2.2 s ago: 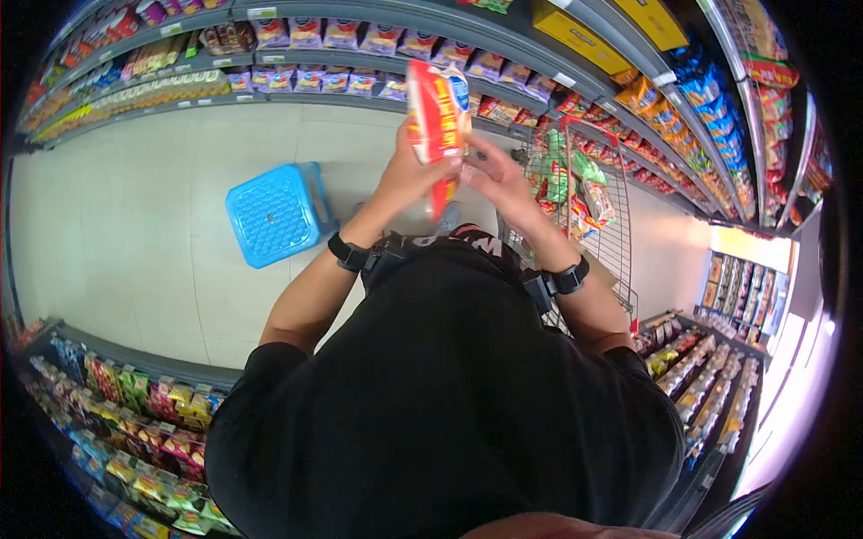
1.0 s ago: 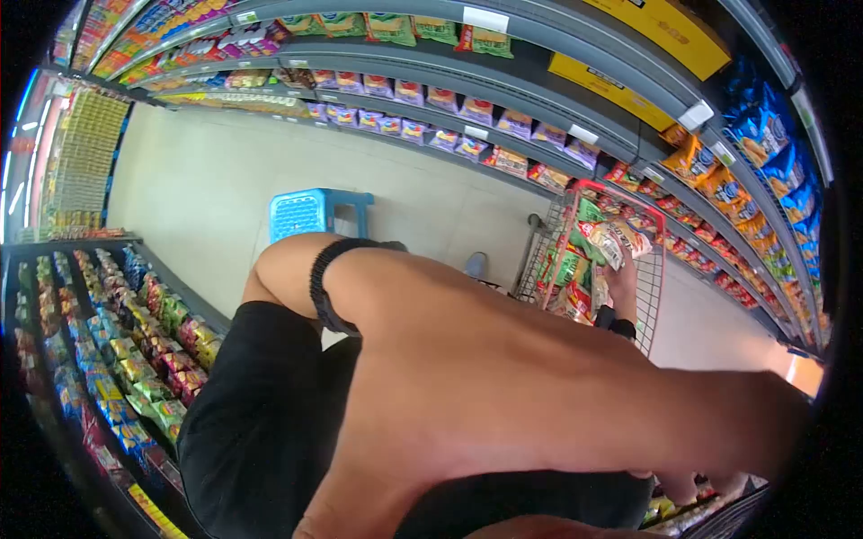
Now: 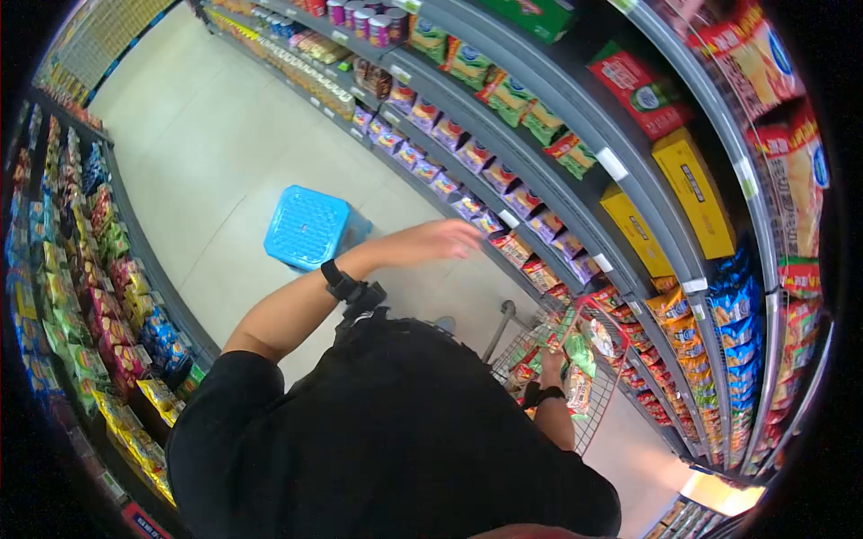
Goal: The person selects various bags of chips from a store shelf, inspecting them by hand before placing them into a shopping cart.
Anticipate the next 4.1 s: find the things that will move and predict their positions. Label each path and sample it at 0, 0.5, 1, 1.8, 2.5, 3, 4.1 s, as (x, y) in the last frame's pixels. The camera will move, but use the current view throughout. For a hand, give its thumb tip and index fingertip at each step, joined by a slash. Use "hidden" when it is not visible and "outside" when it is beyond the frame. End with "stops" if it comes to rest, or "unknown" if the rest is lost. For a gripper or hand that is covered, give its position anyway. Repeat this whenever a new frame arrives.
green and red chip bag: hidden hidden hidden hidden (416, 29) (417, 36) (391, 81)
left hand: (463, 251)/(481, 235) (314, 264)/(317, 271) (332, 236)/(330, 242) (381, 152)/(379, 158) (409, 17)/(407, 11) (420, 17)/(419, 9) (376, 39)/(380, 37)
right hand: (542, 347)/(556, 348) (519, 346)/(529, 345) (505, 309)/(513, 302) (508, 297)/(518, 292) (515, 226)/(523, 224) (485, 217)/(489, 208) (401, 81)/(419, 78)

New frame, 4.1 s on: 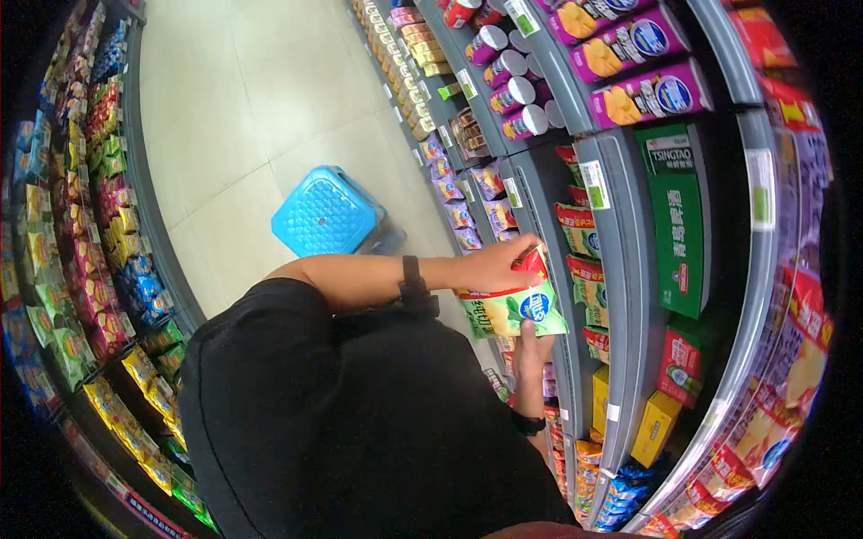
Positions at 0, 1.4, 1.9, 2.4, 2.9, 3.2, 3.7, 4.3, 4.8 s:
green and red chip bag: (514, 296) (518, 455) (479, 477) (473, 472) (463, 467) (433, 474) (443, 459) (433, 460) (425, 461)
left hand: (539, 273)/(542, 255) (518, 475)/(531, 464) (496, 501)/(496, 490) (493, 484)/(501, 472) (487, 492)/(484, 483) (478, 481)/(478, 475) (500, 425)/(500, 419) (557, 285)/(559, 278) (569, 210)/(570, 200)
right hand: (524, 321)/(540, 303) (498, 488)/(510, 484) (484, 506)/(485, 495) (480, 495)/(480, 490) (472, 497)/(473, 488) (447, 495)/(439, 497) (450, 477)/(458, 484) (523, 439)/(530, 436) (521, 412)/(528, 408)

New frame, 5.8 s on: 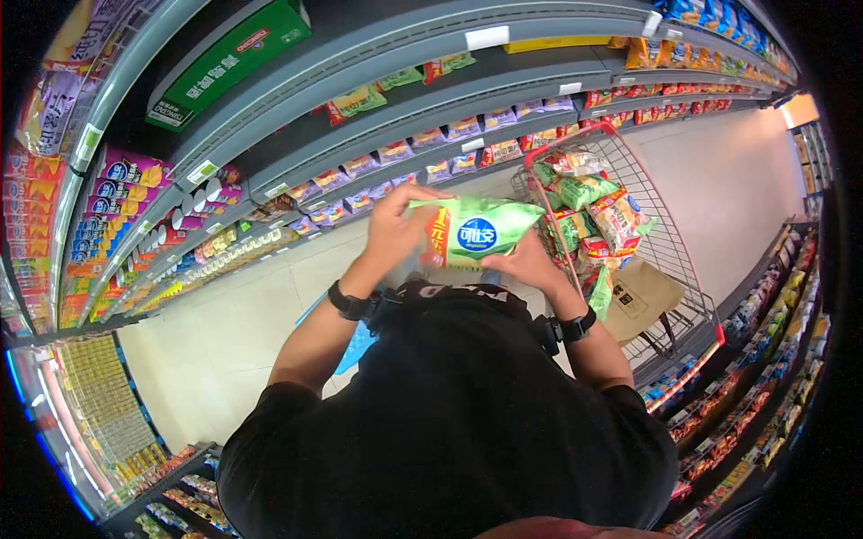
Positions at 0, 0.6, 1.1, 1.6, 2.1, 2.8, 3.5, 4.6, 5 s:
green and red chip bag: (476, 232) (566, 251) (549, 208) (554, 243) (567, 244) (572, 245) (607, 288) (624, 288) (624, 288)
left hand: (433, 208)/(434, 196) (587, 259)/(580, 226) (585, 243)/(569, 200) (584, 245)/(579, 231) (599, 236)/(594, 233) (601, 254)/(598, 240) (622, 278)/(628, 268) (323, 100)/(315, 98) (321, 111)/(316, 108)
right hand: (481, 257)/(493, 207) (607, 273)/(600, 249) (599, 280)/(604, 241) (610, 269)/(591, 248) (620, 264)/(603, 249) (618, 271)/(612, 252) (624, 319)/(608, 314) (550, 214)/(540, 211) (520, 198)/(512, 196)

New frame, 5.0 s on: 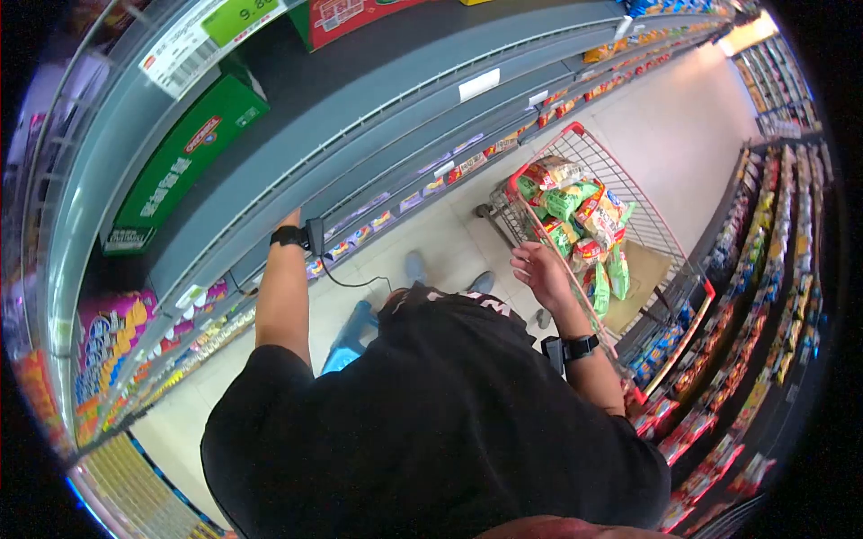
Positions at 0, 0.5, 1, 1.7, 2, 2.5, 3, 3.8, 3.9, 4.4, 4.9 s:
green and red chip bag: (348, 179) (371, 191) (583, 272) (674, 303) (680, 287) (660, 275) (637, 228) (606, 163) (605, 162) (597, 176) (599, 174)
left hand: (291, 181)/(283, 178) (347, 206)/(346, 203) (571, 229)/(565, 211) (662, 292)/(666, 265) (670, 289)/(667, 265) (655, 254)/(646, 260) (627, 240)/(623, 219) (550, 128)/(549, 130) (511, 118)/(510, 118) (396, 104)/(375, 103) (397, 99)/(383, 103)
right hand: (534, 248)/(524, 246) (509, 256)/(506, 246) (570, 288)/(577, 251) (666, 300)/(662, 290) (674, 311)/(679, 298) (664, 285)/(649, 274) (623, 259)/(631, 248) (601, 204)/(607, 198) (604, 198)/(613, 191) (589, 187)/(610, 179) (584, 210)/(614, 190)

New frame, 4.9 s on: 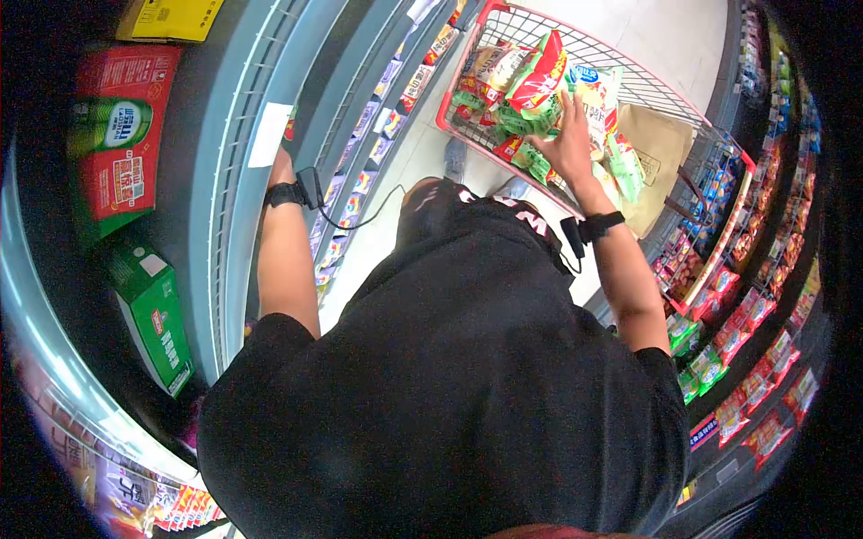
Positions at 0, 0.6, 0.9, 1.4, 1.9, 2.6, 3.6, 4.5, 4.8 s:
green and red chip bag: (538, 75) (574, 59) stops
green and red chip bag: (290, 127) (375, 139) (562, 225) (541, 305) (448, 385) (389, 408) (421, 374) (642, 195) (664, 191)
left hand: (264, 128)/(259, 138) (371, 159)/(340, 154) (537, 234)/(512, 210) (531, 310)/(502, 285) (431, 394)/(416, 371) (390, 414)/(381, 392) (424, 376)/(397, 356) (619, 234)/(612, 209) (611, 163)/(601, 159)
right hand: (534, 133)/(568, 92) (578, 118)/(581, 91) (575, 255)/(574, 193) (556, 293)/(540, 260) (456, 379)/(448, 355) (405, 416)/(387, 397) (433, 384)/(423, 354) (656, 203)/(638, 195) (663, 208)/(647, 199)

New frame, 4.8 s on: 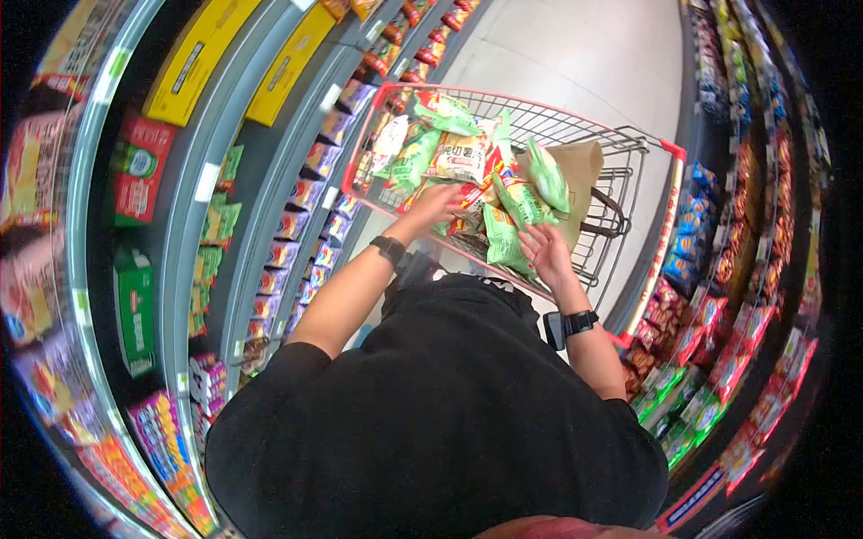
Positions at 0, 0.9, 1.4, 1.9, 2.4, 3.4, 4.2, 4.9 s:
cream and red chip bag: (460, 158) (463, 153) (471, 202) (362, 294) (285, 390) (231, 366) (235, 334) (236, 361)
left hand: (457, 186)/(461, 189) (445, 171)/(446, 174) (445, 242)/(449, 225) (329, 328)/(331, 310) (267, 408)/(258, 393) (234, 373)/(223, 369) (211, 339)/(221, 328) (218, 366)/(225, 355)
right hand: (546, 223)/(535, 222) (550, 255)/(542, 250) (515, 209)/(486, 210) (363, 292)/(358, 275) (276, 387)/(273, 370) (241, 384)/(226, 361) (214, 319)/(226, 323) (214, 358)/(225, 356)

